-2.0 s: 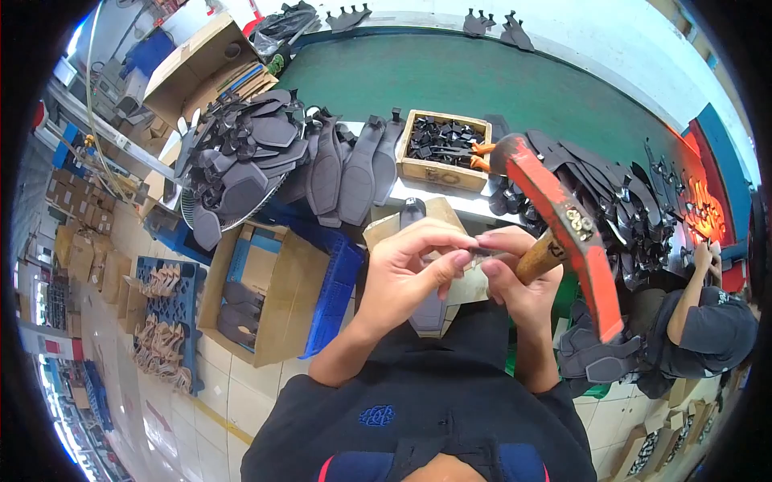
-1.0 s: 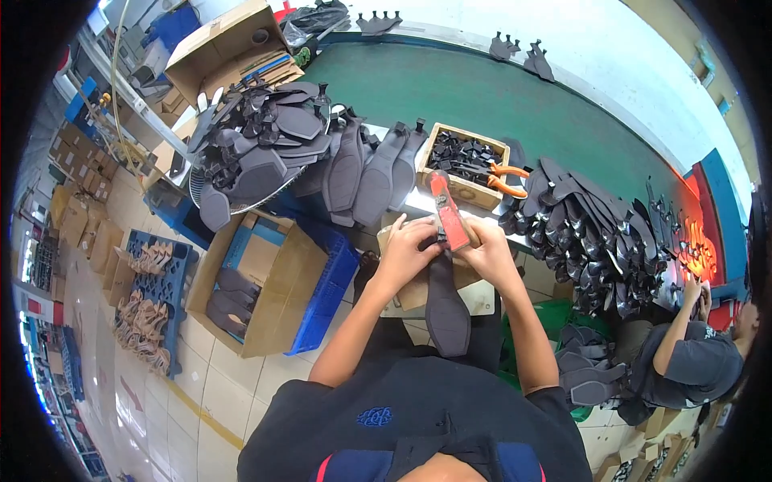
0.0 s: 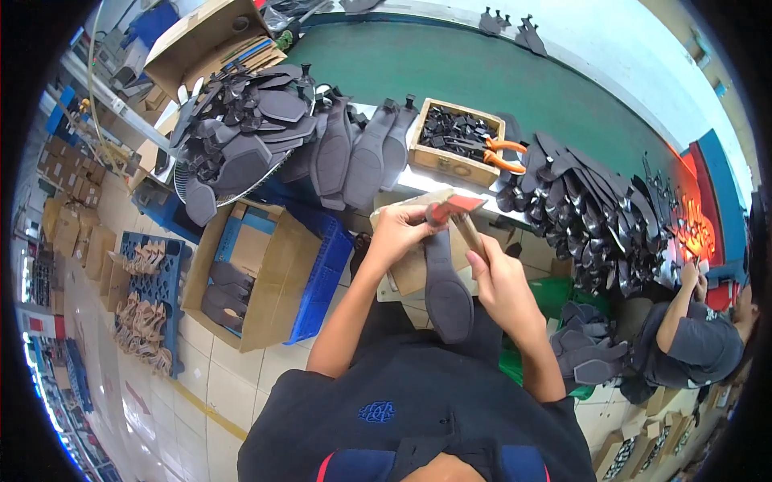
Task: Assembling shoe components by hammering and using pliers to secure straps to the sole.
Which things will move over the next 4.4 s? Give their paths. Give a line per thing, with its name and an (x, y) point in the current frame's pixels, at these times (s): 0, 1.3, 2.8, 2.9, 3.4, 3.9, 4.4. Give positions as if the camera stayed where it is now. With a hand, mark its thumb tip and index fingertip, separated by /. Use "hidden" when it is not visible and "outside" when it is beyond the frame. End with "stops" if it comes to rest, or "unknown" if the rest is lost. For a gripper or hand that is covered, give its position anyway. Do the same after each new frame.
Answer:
red-headed hammer with wooden handle: (462, 219) (437, 250) (476, 254) (476, 254) (476, 254) (447, 257) (554, 329)
dark grey heeled shoe sole: (445, 286) (450, 358) (416, 272) (367, 196) (337, 150) stops
dark grey heeled shoe sole: hidden hidden hidden hidden (563, 147) (441, 278) (439, 288)
left hand: (442, 226)/(443, 216) (463, 328)/(453, 327) (417, 264)/(419, 241) (363, 190)/(356, 170) (492, 199)/(465, 118) (416, 202)/(397, 162) (445, 134)/(449, 123)
right hand: (473, 260)/(473, 241) (466, 260)/(457, 235) (540, 219)/(545, 199) (546, 178)/(558, 170) (540, 138)/(536, 131) (483, 276)/(486, 260) (533, 330)/(525, 342)

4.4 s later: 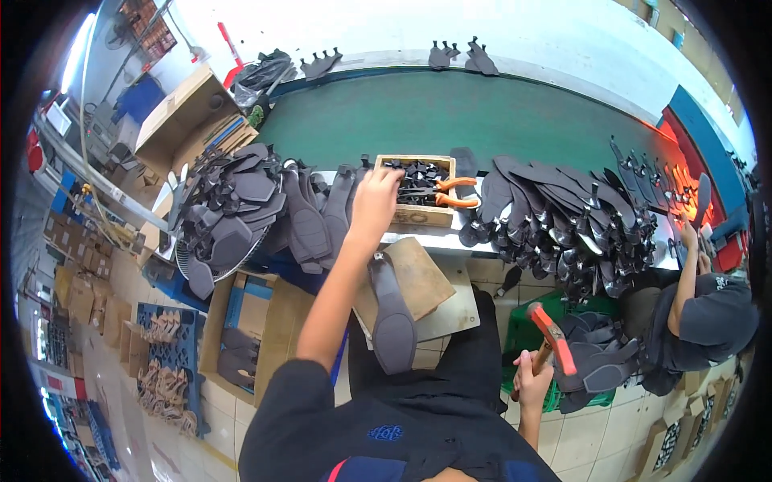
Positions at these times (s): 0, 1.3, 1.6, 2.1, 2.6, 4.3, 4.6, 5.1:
red-headed hammer with wooden handle: (546, 347) (531, 255) (506, 267) (491, 254) (433, 223) (426, 273) (431, 276) (412, 290)
dark grey heeled shoe sole: (391, 316) (391, 316) (391, 316) (391, 316) (393, 317) (410, 329) (415, 329) (406, 400)
small black heel tip: hidden (429, 238) (428, 291) (431, 294) (404, 253) hidden hidden (417, 348)
left hand: (398, 186)/(400, 175) (406, 249)/(409, 224) (402, 303)/(400, 284) (407, 306)/(405, 290) (388, 263)/(385, 249) (403, 290)/(356, 243) (401, 288)/(386, 253) (416, 369)/(428, 365)
right hand: (523, 352)/(517, 365) (472, 276)/(466, 254) (426, 301)/(426, 282) (436, 302)/(431, 286) (407, 261)/(408, 253) (423, 308)/(424, 287) (444, 304)/(441, 287) (432, 310)/(420, 285)

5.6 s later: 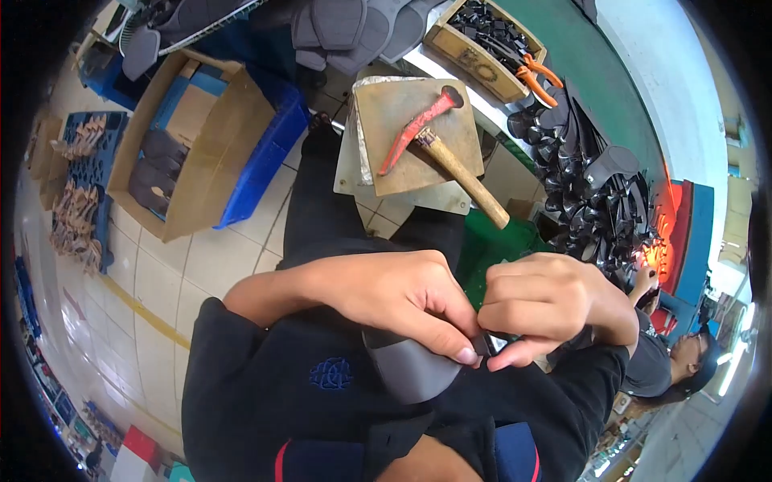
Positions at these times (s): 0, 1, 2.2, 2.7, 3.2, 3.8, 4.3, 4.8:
red-headed hammer with wooden handle: (442, 153) (442, 153) (442, 153) (457, 181) (544, 284) (590, 164) (541, 117) (460, 65)
dark grey heeled shoe sole: (416, 364) (460, 311) outside stops
dark grey heeled shoe sole: hidden hidden (552, 105) (426, 211) (486, 194) (486, 194) (433, 170) (415, 182)
small black heel tip: (496, 343) hidden outside stops
small black heel tip: hidden hidden hidden hidden hidden (537, 139) (478, 115) (433, 94)
left hand: (465, 360)/(471, 358) (482, 291)/(488, 293) (505, 149)/(544, 75) (462, 115)/(453, 67) (468, 22)/(467, 10) (535, 132)/(524, 136) (451, 112)/(434, 98) (431, 110)/(429, 92)
right hand: (486, 364)/(485, 324) (518, 307)/(521, 275) (571, 156)/(549, 117) (467, 215)/(488, 188) (516, 280)/(505, 290) (534, 166)/(535, 141) (487, 131)/(487, 114) (450, 99)/(452, 85)

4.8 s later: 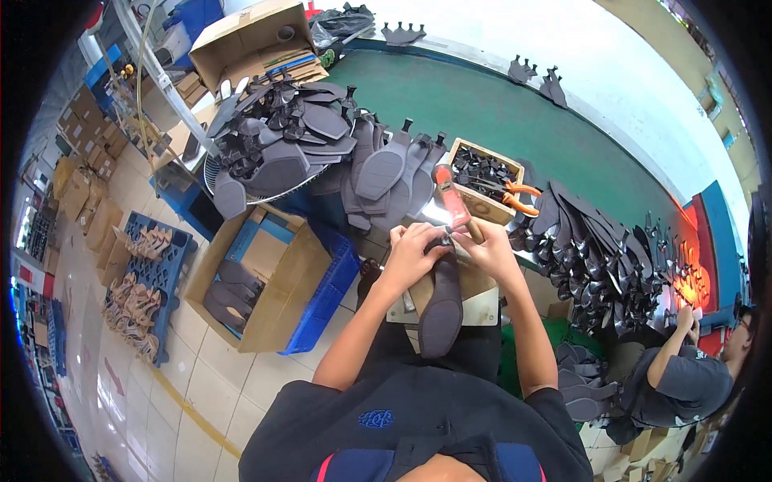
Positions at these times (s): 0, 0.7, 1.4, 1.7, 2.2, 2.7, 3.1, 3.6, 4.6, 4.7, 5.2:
red-headed hammer with wooden handle: (458, 211) (437, 235) (569, 250) (547, 235) (476, 248) (454, 280) stops
orange-handled pliers: (511, 194) (511, 194) (511, 194) (511, 194) (511, 194) (510, 191) (563, 227) (512, 339) (506, 341) (508, 339) (510, 346)
dark grey heeled shoe sole: (443, 304) (442, 306) (443, 302) (441, 306) (448, 354) (440, 364) (446, 371) (455, 379) stops
small black heel tip: (445, 237) (445, 239) (446, 240) (441, 246) (466, 306) (458, 312) (463, 318) (466, 330) stops
left hand: (447, 249)/(444, 236) (445, 250)/(438, 240) (450, 264)/(439, 219) (447, 275)/(416, 208) (461, 321)/(458, 314) (458, 328)/(464, 333) (462, 336)/(466, 341) (472, 345)/(468, 357) stops
right hand: (457, 238)/(457, 227) (454, 248)/(455, 234) (524, 289)/(530, 260) (519, 281)/(521, 258) (492, 279)/(494, 253) (512, 200)/(520, 193) (584, 228)/(551, 222) (519, 369)/(519, 354) (522, 367)/(519, 353) (523, 365)/(517, 348) (513, 368)/(514, 351)

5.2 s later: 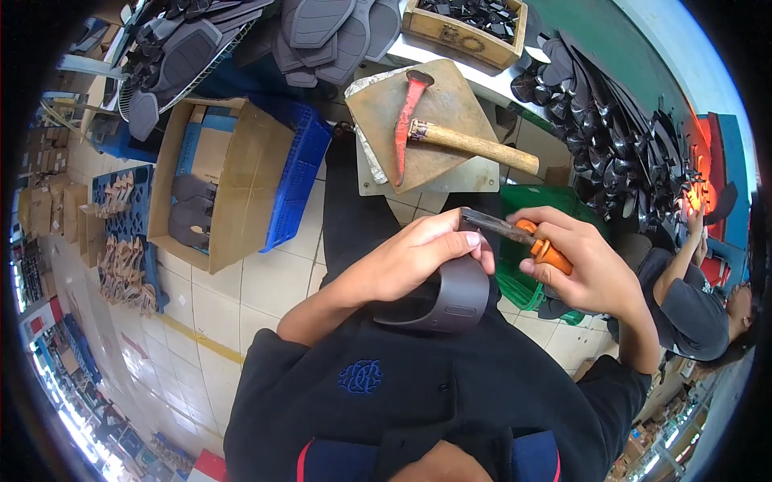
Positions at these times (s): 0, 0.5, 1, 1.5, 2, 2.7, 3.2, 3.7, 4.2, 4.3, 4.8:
red-headed hammer with wooden handle: (442, 136) (442, 136) (442, 136) (442, 136) (442, 136) (442, 136) (442, 136) (442, 136) (540, 271) (527, 252) (568, 187)
orange-handled pliers: (528, 239) (530, 248) (527, 255) (552, 205) (495, 19) (507, 24) stops
dark grey heeled shoe sole: (460, 294) (462, 304) (456, 317) (441, 302) (413, 289) (313, 15) (324, 12) (338, 8) stops
dark grey heeled shoe sole: hidden hidden hidden hidden hidden hidden hidden (396, 192) (416, 156) stops
small black heel tip: (469, 217) (471, 230) (474, 244) (459, 230) (420, 208) hidden hidden hidden hidden hidden hidden
left hand: (477, 237)/(476, 254) (479, 252)/(475, 268) (475, 269)/(475, 286) (465, 251)/(465, 275) (430, 229)/(432, 249) (331, 1)/outside (406, 1)/outside (435, 106)/(430, 68) (446, 15)/outside outside outside
right hand: (530, 268)/(532, 243) (521, 298)/(535, 255) (525, 311)/(544, 266) (562, 228)/(555, 224) (490, 27)/(508, 29) (639, 209)/(640, 206) (706, 129)/(714, 118) (478, 157)/(495, 110) (519, 254)/(511, 257) (506, 245)/(498, 247) (546, 180)/(533, 175)

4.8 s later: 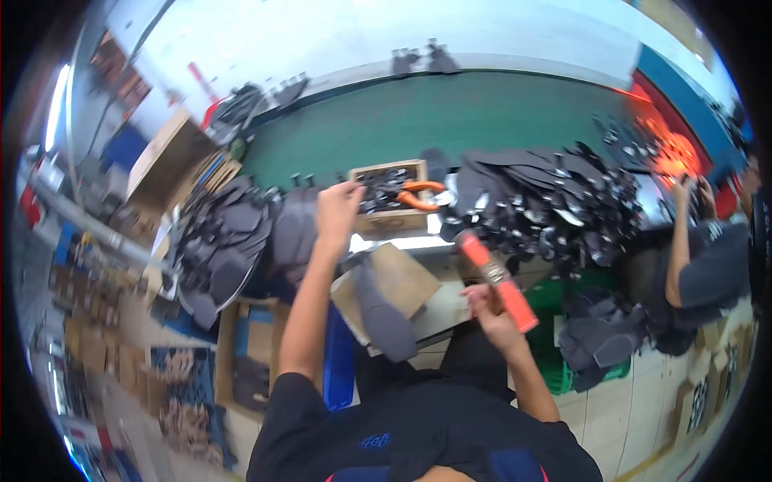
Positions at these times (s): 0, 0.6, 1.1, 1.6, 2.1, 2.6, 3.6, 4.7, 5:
red-headed hammer with wooden handle: (495, 287) (469, 241) (382, 257) (422, 241) (447, 235) (380, 252) (397, 251) (379, 301) (379, 301)
dark grey heeled shoe sole: (381, 313) (381, 313) (381, 313) (381, 313) (387, 314) (413, 324) (414, 324) (431, 397) (442, 413)
small black heel tip: hidden (378, 241) (386, 253) (394, 263) (402, 274) (369, 272) (376, 271) (407, 348) (417, 359)
left hand: (359, 188)/(355, 189) (367, 244)/(374, 238) (356, 285)/(351, 273) (377, 290)/(371, 281) (367, 268)/(358, 254) (379, 281)/(369, 268) (384, 285)/(372, 261) (407, 365)/(429, 365) (419, 376)/(442, 387)
right hand: (468, 295)/(462, 295) (426, 259)/(417, 246) (374, 285)/(375, 268) (390, 293)/(388, 288) (411, 279)/(407, 270) (381, 273)/(373, 260) (406, 293)/(400, 259) (399, 327)/(391, 317) (425, 355)/(403, 364)

